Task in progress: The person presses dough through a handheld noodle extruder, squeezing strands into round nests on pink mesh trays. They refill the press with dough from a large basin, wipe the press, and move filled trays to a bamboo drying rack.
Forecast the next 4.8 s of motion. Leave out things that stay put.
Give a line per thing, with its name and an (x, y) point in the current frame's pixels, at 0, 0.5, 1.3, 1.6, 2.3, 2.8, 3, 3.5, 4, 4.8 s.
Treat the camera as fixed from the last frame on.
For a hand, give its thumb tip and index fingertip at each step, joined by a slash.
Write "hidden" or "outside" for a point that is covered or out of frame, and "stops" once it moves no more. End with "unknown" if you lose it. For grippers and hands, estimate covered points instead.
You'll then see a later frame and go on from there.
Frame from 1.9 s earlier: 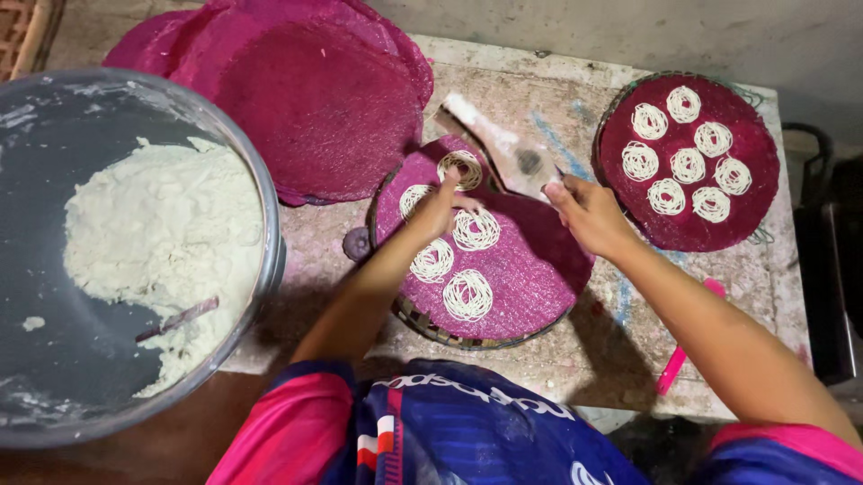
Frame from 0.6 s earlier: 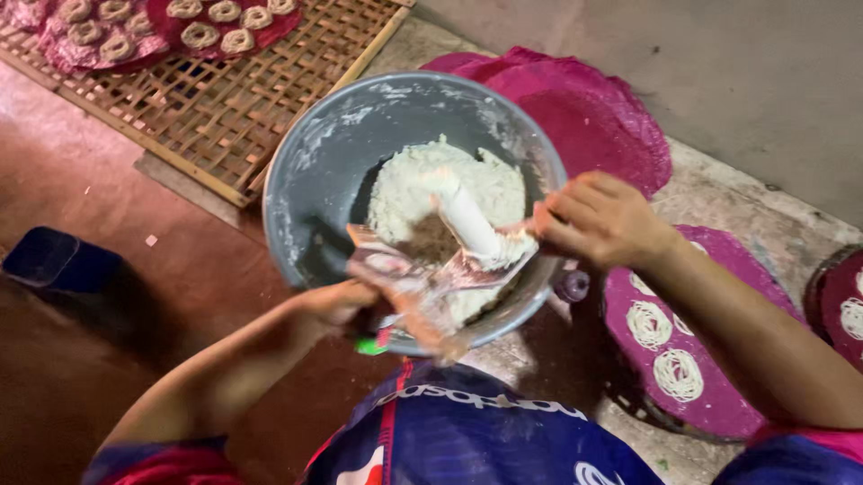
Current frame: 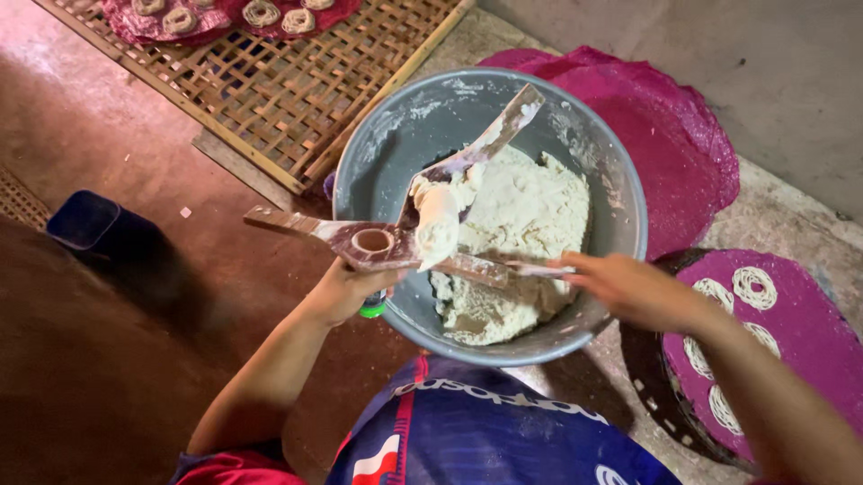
wooden handheld noodle press: (411, 232) (435, 218) (448, 233) (454, 223) (423, 223) (404, 243) (402, 245) (422, 235) (460, 246) (457, 227)
dough-covered narrow spatula: (533, 269) (557, 201) (560, 211) (547, 203) (512, 289) (529, 263) (519, 292) (564, 307) (507, 269) (517, 247)
left hand: (400, 275)/(404, 250) (418, 266)/(423, 244) (455, 258)/(432, 179) (457, 252)/(421, 163) (446, 262)/(401, 179) (432, 253)/(399, 205) (432, 252)/(397, 203) (436, 245)/(419, 198) (481, 266)/(479, 233) (483, 251)/(487, 216)
right hand: (564, 290)/(543, 273) (590, 247)/(575, 208) (614, 243)/(594, 216) (584, 254)/(572, 213) (589, 280)/(535, 264) (576, 284)/(538, 265) (566, 313)/(522, 293) (612, 316)/(575, 296) (547, 287)/(527, 266) (577, 260)/(547, 244)

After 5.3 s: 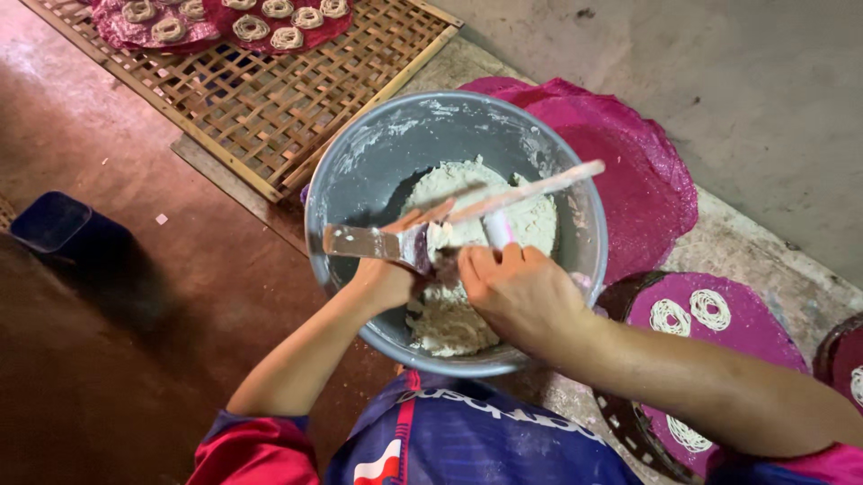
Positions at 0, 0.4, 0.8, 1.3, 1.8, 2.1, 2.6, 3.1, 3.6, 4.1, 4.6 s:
wooden handheld noodle press: (426, 240) (416, 240) (376, 203) (397, 182) (465, 206) (615, 328) (744, 448) outside (790, 442) (771, 423) (767, 412)
dough-covered narrow spatula: (465, 267) (494, 246) (513, 225) (461, 226) (491, 314) stops
left hand: (438, 265)/(451, 204) (424, 247)/(428, 191) (401, 218)/(396, 177) (410, 202)/(385, 142) (452, 262)/(462, 250) (566, 360)/(569, 320) (758, 475)/(769, 454) (621, 382)/(604, 326) (713, 309)/(724, 292) (701, 322)/(717, 310) (687, 296)/(704, 305)
right hand: (500, 279)/(490, 259) (556, 276)/(522, 250) (532, 266)/(508, 225) (475, 255)/(467, 222) (554, 273)/(580, 206) (761, 335)/(781, 236) outside/(837, 435) outside outside/(769, 473) (821, 465)/outside (815, 454)/(777, 484)

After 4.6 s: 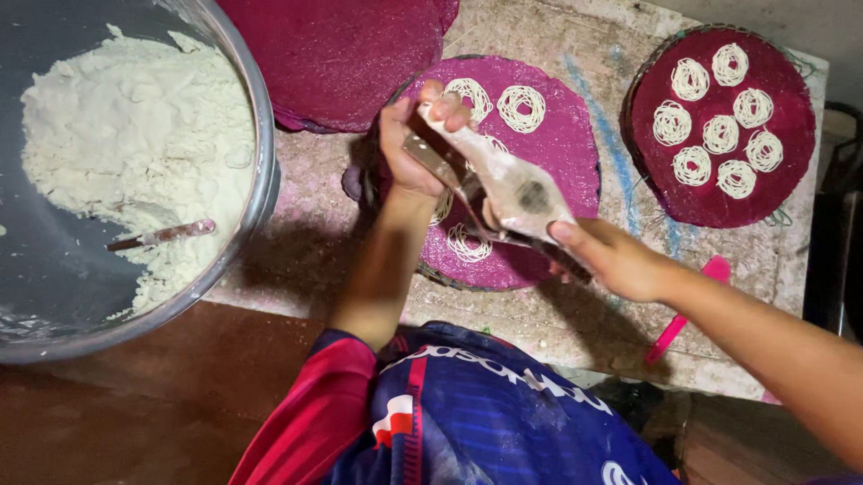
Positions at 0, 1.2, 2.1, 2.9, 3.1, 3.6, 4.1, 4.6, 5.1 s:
wooden handheld noodle press: (519, 205) (554, 236) (574, 222) (607, 198) (597, 201) (563, 168) (572, 157) (589, 137) (592, 157)
left hand: (404, 104)/(424, 106) (423, 142)/(489, 132) (463, 99)/(495, 129) (516, 179)/(519, 168) (491, 116)/(532, 129) (461, 59)/(491, 88) (469, 62)/(494, 87) (523, 93)/(553, 138) (513, 62)/(553, 75)
right hand: (564, 230)/(558, 269) (625, 258)/(580, 296) (621, 242)/(613, 290) (644, 235)/(629, 257) (646, 232)/(618, 264) (611, 179)/(591, 204) (615, 172)/(610, 195) (626, 162)/(617, 189) (643, 170)/(625, 213)

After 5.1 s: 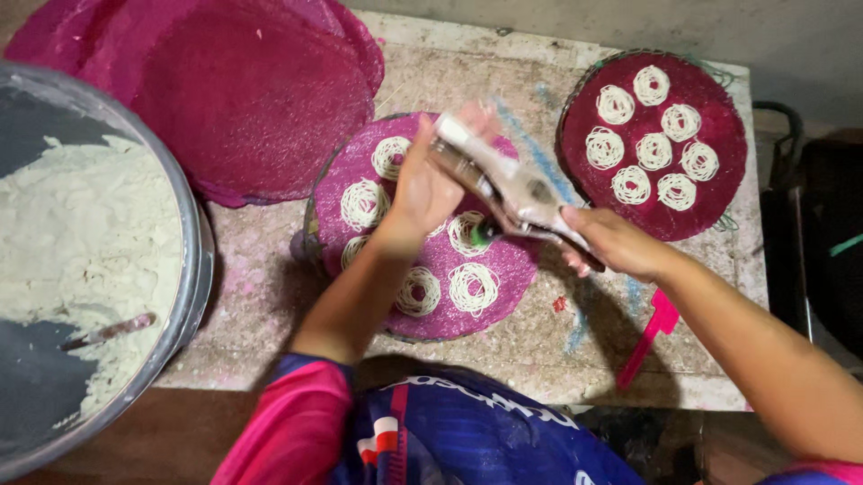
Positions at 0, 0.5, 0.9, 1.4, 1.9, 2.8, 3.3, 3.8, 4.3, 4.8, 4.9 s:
wooden handheld noodle press: (519, 198) (521, 163) (522, 157) (537, 144) (614, 166) (692, 255) (489, 339) (179, 455) outside outside outside
dough-covered narrow spatula: (111, 331) (111, 331) (111, 331) (111, 331) (111, 331) (111, 331) (111, 331) (111, 331) (101, 327) (92, 322) (102, 306)
round pink mesh sheet: (263, 108) (263, 108) (263, 108) (263, 108) (250, 91) (413, 171) (416, 204) stops
left hand: (427, 123)/(469, 128) (419, 85)/(445, 109) (418, 83)/(445, 101) (473, 99)/(509, 138) (293, 129)/(296, 99) (466, 223)/(462, 213) (461, 380)/(460, 301) (173, 405)/(189, 378) outside/(34, 360) outside outside
right hand: (569, 205)/(563, 245) (557, 175)/(560, 188) (558, 168)/(572, 202) (574, 163)/(574, 173) (635, 211)/(606, 212) (695, 320)/(644, 301) (516, 380)/(536, 346) (153, 484)/(205, 427) (2, 253)/outside (144, 309)/(139, 295) (142, 302)/(136, 287)

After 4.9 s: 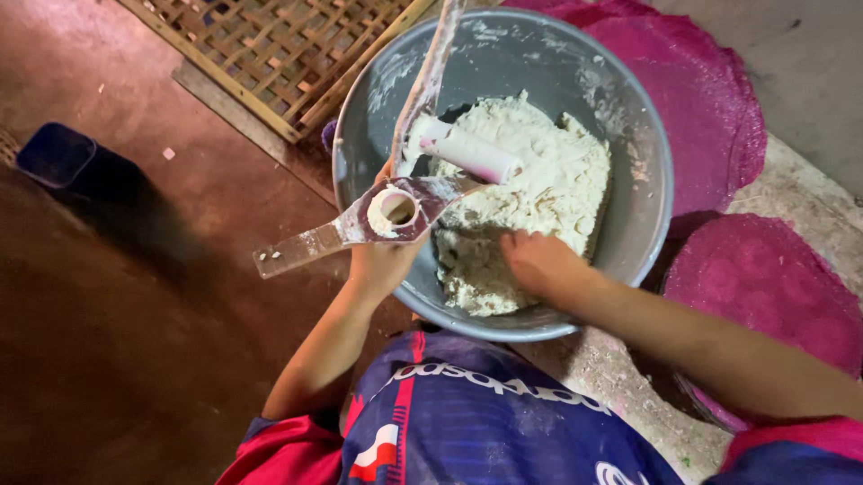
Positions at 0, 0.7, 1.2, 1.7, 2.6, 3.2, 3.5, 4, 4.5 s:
wooden handheld noodle press: (402, 193) (406, 197) (458, 216) (453, 193) (438, 124) (434, 172) (457, 187) (450, 176) (432, 118)
dough-covered narrow spatula: (483, 238) (506, 295) (565, 225) (502, 221) (507, 201) (539, 207) (515, 217) (529, 216) (521, 196)
left hand: (433, 214)/(406, 159) (439, 214)/(412, 158) (459, 236)/(464, 164) (476, 220)/(479, 174) (444, 144)/(434, 83) (457, 204)/(449, 138) (476, 219)/(476, 155) (466, 194)/(463, 134) (453, 134)/(407, 39)
right hand: (523, 257)/(519, 242) (550, 316)/(516, 286) (604, 240)/(584, 213) (539, 243)/(518, 216) (546, 224)/(537, 185) (613, 245)/(580, 216) (560, 241)/(541, 221) (591, 257)/(550, 211) (523, 228)/(515, 195)

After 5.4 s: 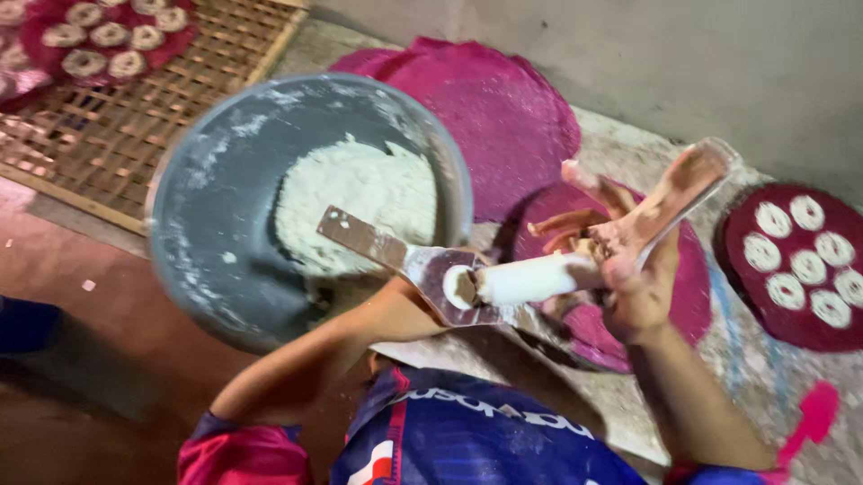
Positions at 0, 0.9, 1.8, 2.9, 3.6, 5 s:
wooden handheld noodle press: (506, 280) (655, 323) (623, 280) (616, 276) (594, 213) (616, 196)
left hand: (485, 321)/(487, 274) (566, 239)/(622, 194) (531, 194)/(549, 200) (519, 186)/(572, 178) (492, 151)/(516, 160) (525, 123)/(557, 134)
right hand: (592, 262)/(599, 159) (724, 336)/(669, 357) (674, 297)/(662, 347) (668, 287)/(639, 318) (627, 231)/(633, 270) (649, 211)/(637, 255)

